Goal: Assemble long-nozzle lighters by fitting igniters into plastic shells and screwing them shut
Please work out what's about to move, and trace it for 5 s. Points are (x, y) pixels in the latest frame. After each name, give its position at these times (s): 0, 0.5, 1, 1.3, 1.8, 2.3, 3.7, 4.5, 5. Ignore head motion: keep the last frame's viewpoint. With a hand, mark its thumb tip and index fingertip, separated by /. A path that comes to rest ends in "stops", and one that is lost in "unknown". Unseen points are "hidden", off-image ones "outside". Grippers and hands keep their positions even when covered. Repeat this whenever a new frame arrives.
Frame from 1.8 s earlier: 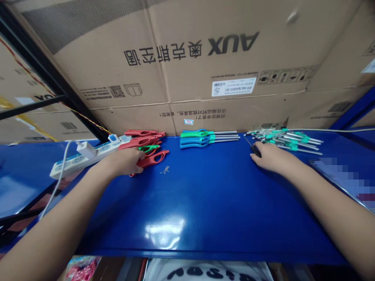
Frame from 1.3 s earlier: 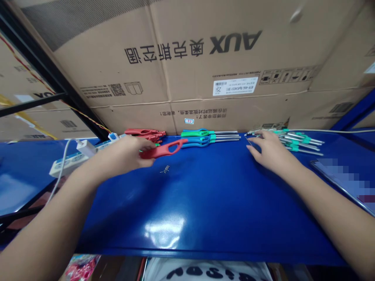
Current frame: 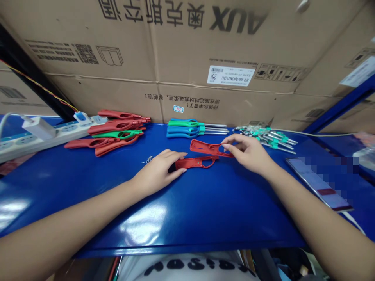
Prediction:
red plastic lighter shell half: (210, 149) (198, 184) (202, 181) (206, 183) (199, 180) stops
red plastic lighter shell half: (197, 163) (195, 163) (188, 159) stops
wired igniter with metal nozzle and green collar: hidden hidden hidden hidden hidden (278, 125) (272, 120) (271, 128) (277, 117)
left hand: (186, 169)/(188, 157) (187, 169)/(190, 162) (194, 191)/(199, 176) (191, 188)/(197, 179) (188, 184)/(192, 180) (188, 184)/(192, 179) (187, 182)/(193, 178) (181, 182)/(188, 178) (181, 182)/(188, 178)
right hand: (223, 147)/(223, 148) (207, 174)/(206, 174) (261, 133)/(260, 136) (267, 138)/(265, 137) (265, 134)/(267, 137) (275, 127)/(273, 124) (271, 119)/(270, 125) (271, 124)/(271, 128) (277, 120)/(274, 126)

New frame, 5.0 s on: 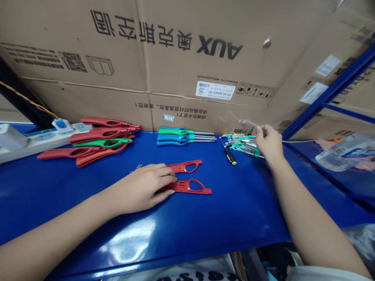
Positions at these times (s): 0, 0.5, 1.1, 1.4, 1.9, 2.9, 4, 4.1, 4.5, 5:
red plastic lighter shell half: (186, 187) (182, 187) (178, 187) (183, 185) stops
wired igniter with metal nozzle and green collar: (255, 126) (222, 144) (197, 176) (196, 186) (195, 184) (197, 183) (203, 174) (204, 175) (213, 166) (205, 171)
right hand: (256, 129)/(254, 135) (219, 147)/(218, 152) (194, 187)/(189, 182) (192, 191)/(186, 191) (191, 188)/(189, 188) (193, 187)/(192, 187) (195, 178)/(206, 180) (195, 178)/(204, 179) (204, 172)/(211, 169) (198, 176)/(204, 172)

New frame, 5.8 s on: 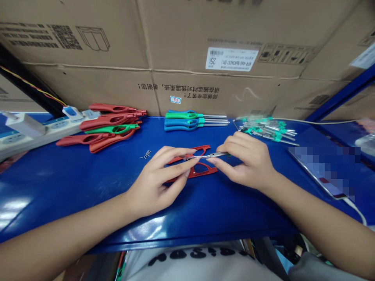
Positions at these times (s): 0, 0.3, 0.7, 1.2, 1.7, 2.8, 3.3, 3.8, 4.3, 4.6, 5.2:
wired igniter with metal nozzle and green collar: (220, 155) (220, 155) (216, 159) (217, 158) (223, 152) (220, 168) (221, 166) (221, 167) (221, 167) (222, 157) (223, 156)
left hand: (185, 172)/(203, 161) (188, 173)/(204, 164) (194, 174)/(192, 173) (185, 154)/(193, 157) (194, 171)/(200, 165) (188, 169)/(194, 168) (187, 168)/(192, 167) (189, 170)/(192, 168) (190, 169)/(193, 167) (189, 165)/(192, 163) (191, 165)/(195, 162)
right hand: (210, 159)/(218, 156) (209, 160)/(217, 157) (207, 164)/(215, 159) (210, 163)/(217, 157) (213, 158)/(220, 154) (223, 167)/(221, 168) (224, 165)/(223, 167) (224, 166)/(224, 170) (225, 168)/(222, 169) (223, 162)/(217, 163) (214, 163)/(222, 166)

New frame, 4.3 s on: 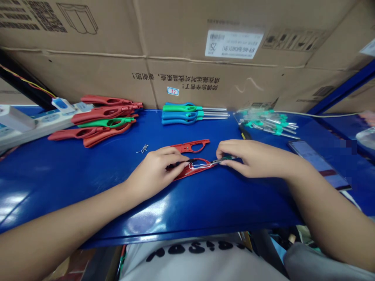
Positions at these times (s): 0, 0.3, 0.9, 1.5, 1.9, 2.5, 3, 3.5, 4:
wired igniter with metal nozzle and green collar: (220, 161) (221, 151) (222, 150) (220, 159) (220, 160) (219, 160) (220, 160) (219, 164) (219, 164)
left hand: (188, 163)/(191, 161) (187, 159)/(190, 157) (189, 159)/(193, 157) (188, 164)/(192, 163) (188, 166)/(193, 164) (188, 167)/(195, 165) (188, 167)/(195, 166) (188, 168)/(194, 165) (188, 166)/(191, 170)
right hand: (224, 162)/(221, 163) (222, 156)/(216, 157) (213, 157)/(221, 160) (217, 159)/(218, 162) (220, 161)/(219, 162) (220, 159)/(220, 163) (219, 160)/(222, 164) (212, 167)/(217, 166) (212, 168)/(217, 166)

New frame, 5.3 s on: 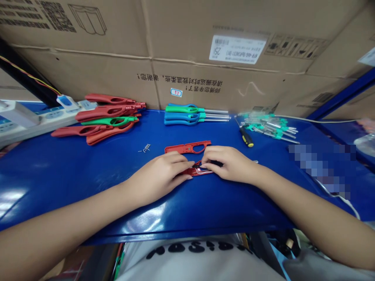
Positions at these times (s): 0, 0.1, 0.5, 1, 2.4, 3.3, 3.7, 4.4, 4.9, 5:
wired igniter with metal nozzle and green collar: (211, 169) (211, 169) (221, 167) (219, 165) (220, 166) (220, 166) (221, 166) (222, 169) (226, 166) (226, 167)
right hand: (203, 165)/(205, 169) (203, 165)/(204, 169) (209, 173)/(209, 170) (210, 171)/(213, 170) (211, 170)/(209, 174) (212, 169)/(210, 172) (212, 169)/(210, 173) (212, 181)/(210, 179) (236, 130)/(231, 129) (252, 126)/(245, 125)

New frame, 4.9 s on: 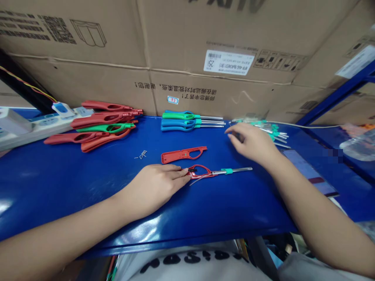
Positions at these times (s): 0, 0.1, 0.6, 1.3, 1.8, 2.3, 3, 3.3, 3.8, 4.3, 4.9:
small green plastic trigger: hidden hidden hidden (241, 131) (218, 150) (219, 148) (214, 147) (215, 145) (215, 143) (219, 145) (217, 145)
left hand: (182, 183)/(192, 178) (182, 183)/(191, 179) (181, 180)/(186, 179) (183, 178)/(192, 171) stops
right hand: (231, 136)/(226, 135) (245, 132)/(239, 131) (245, 136)/(243, 131) (244, 135)/(244, 133) (222, 148)/(216, 146) (221, 151)/(222, 148) (222, 143)/(219, 144) (218, 150)/(214, 148) (228, 148)/(223, 154) (223, 144)/(220, 144) (219, 147)/(223, 146)

